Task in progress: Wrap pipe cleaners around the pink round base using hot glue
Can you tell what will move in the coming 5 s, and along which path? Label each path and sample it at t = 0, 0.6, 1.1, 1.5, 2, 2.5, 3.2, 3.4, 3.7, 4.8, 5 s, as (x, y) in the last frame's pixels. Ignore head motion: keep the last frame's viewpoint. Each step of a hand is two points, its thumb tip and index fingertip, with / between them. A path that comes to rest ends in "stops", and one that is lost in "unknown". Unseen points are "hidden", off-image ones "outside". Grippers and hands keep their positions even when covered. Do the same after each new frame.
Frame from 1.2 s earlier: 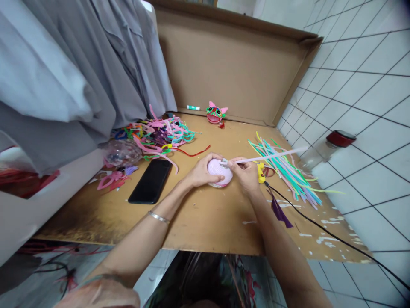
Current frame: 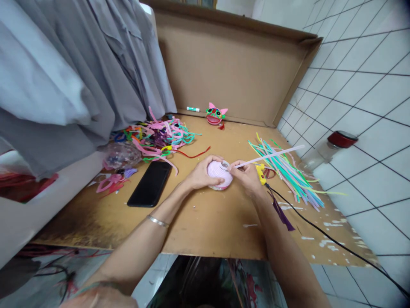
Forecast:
left hand: (223, 182)/(221, 164) (223, 183)/(222, 164) (223, 182)/(222, 163) (224, 181)/(222, 164) (218, 166)/(222, 164) (221, 170)/(221, 164) (219, 165)/(220, 165) (220, 168)/(220, 164) (222, 173)/(220, 164) (220, 169)/(220, 164) (222, 173)/(220, 164)

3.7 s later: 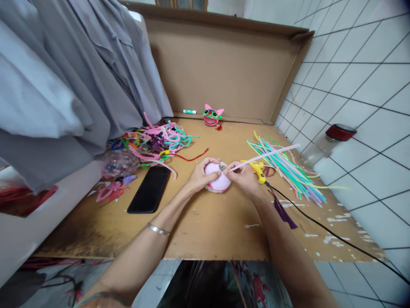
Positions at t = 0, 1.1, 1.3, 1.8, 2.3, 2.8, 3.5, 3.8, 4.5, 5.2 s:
left hand: (221, 174)/(218, 165) (218, 171)/(218, 166) (220, 174)/(218, 165) (216, 169)/(218, 166) (216, 169)/(218, 166) (217, 176)/(218, 165) (215, 167)/(218, 166) (216, 168)/(218, 166) (219, 175)/(218, 165) (216, 169)/(218, 166)

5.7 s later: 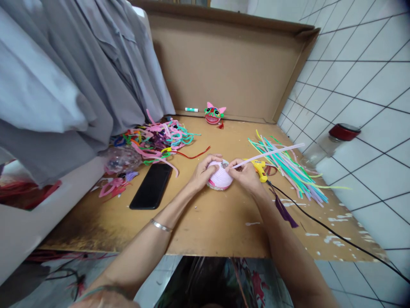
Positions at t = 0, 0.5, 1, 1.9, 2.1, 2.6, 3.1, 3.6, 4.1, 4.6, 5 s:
light pink pipe cleaner: (266, 154) (266, 153) (267, 154) (267, 156) (267, 155) (267, 165) (258, 181) (252, 184) (242, 188) (238, 188) (219, 178)
left hand: (217, 169)/(221, 164) (219, 166)/(222, 159) (219, 165)/(222, 161) (230, 184)/(228, 167) (232, 186)/(229, 166) (227, 181)/(226, 165) (226, 183)/(221, 163) (218, 182)/(218, 163) (219, 182)/(219, 164) (223, 184)/(217, 164) (218, 180)/(213, 161)
right hand: (227, 170)/(229, 171) (227, 169)/(230, 170) (227, 168)/(230, 170) (228, 166)/(231, 169) (228, 166)/(231, 168) (226, 167)/(229, 168) (224, 170)/(229, 156) (221, 175)/(223, 159) (219, 175)/(223, 159) (219, 176)/(222, 160) (261, 154)/(259, 153)

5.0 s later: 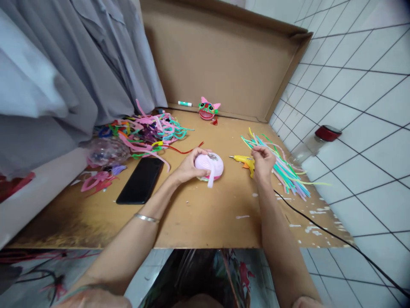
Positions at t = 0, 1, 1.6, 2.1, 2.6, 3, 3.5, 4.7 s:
yellow hot glue gun: (247, 162) (250, 145) (234, 148) (233, 149) (233, 149) (233, 149) (234, 150) (241, 161)
light pink pipe cleaner: (212, 174) (196, 178) (185, 176) (186, 175) (189, 181) (189, 182) (188, 182) (199, 183)
right hand: (253, 151)/(251, 150) (246, 154)/(253, 149) (235, 157)/(236, 153) (236, 158)/(237, 156) (237, 157)/(236, 155) (237, 158)/(236, 156) (237, 157)/(237, 156) (240, 161)/(250, 158)

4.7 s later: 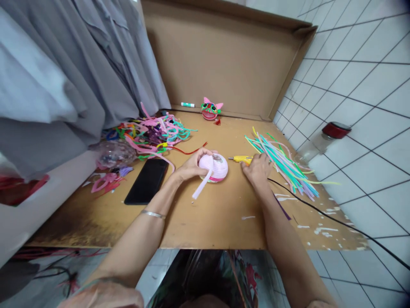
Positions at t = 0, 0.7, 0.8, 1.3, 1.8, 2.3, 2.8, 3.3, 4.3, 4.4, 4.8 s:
yellow hot glue gun: (245, 160) (253, 166) stops
light pink pipe cleaner: (203, 183) (257, 158) (256, 155) (253, 154) stops
right hand: (245, 161)/(254, 158) (226, 158)/(224, 159) (224, 158)/(224, 161) (221, 161)/(225, 163) stops

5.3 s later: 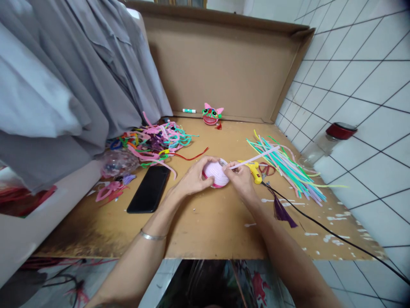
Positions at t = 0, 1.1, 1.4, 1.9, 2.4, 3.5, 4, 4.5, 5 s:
light pink pipe cleaner: (254, 157) (254, 159) (254, 159) (254, 159) (254, 160) (254, 160) (254, 159) (254, 161) (256, 167)
left hand: (211, 180)/(217, 163) (219, 183)/(221, 165) stops

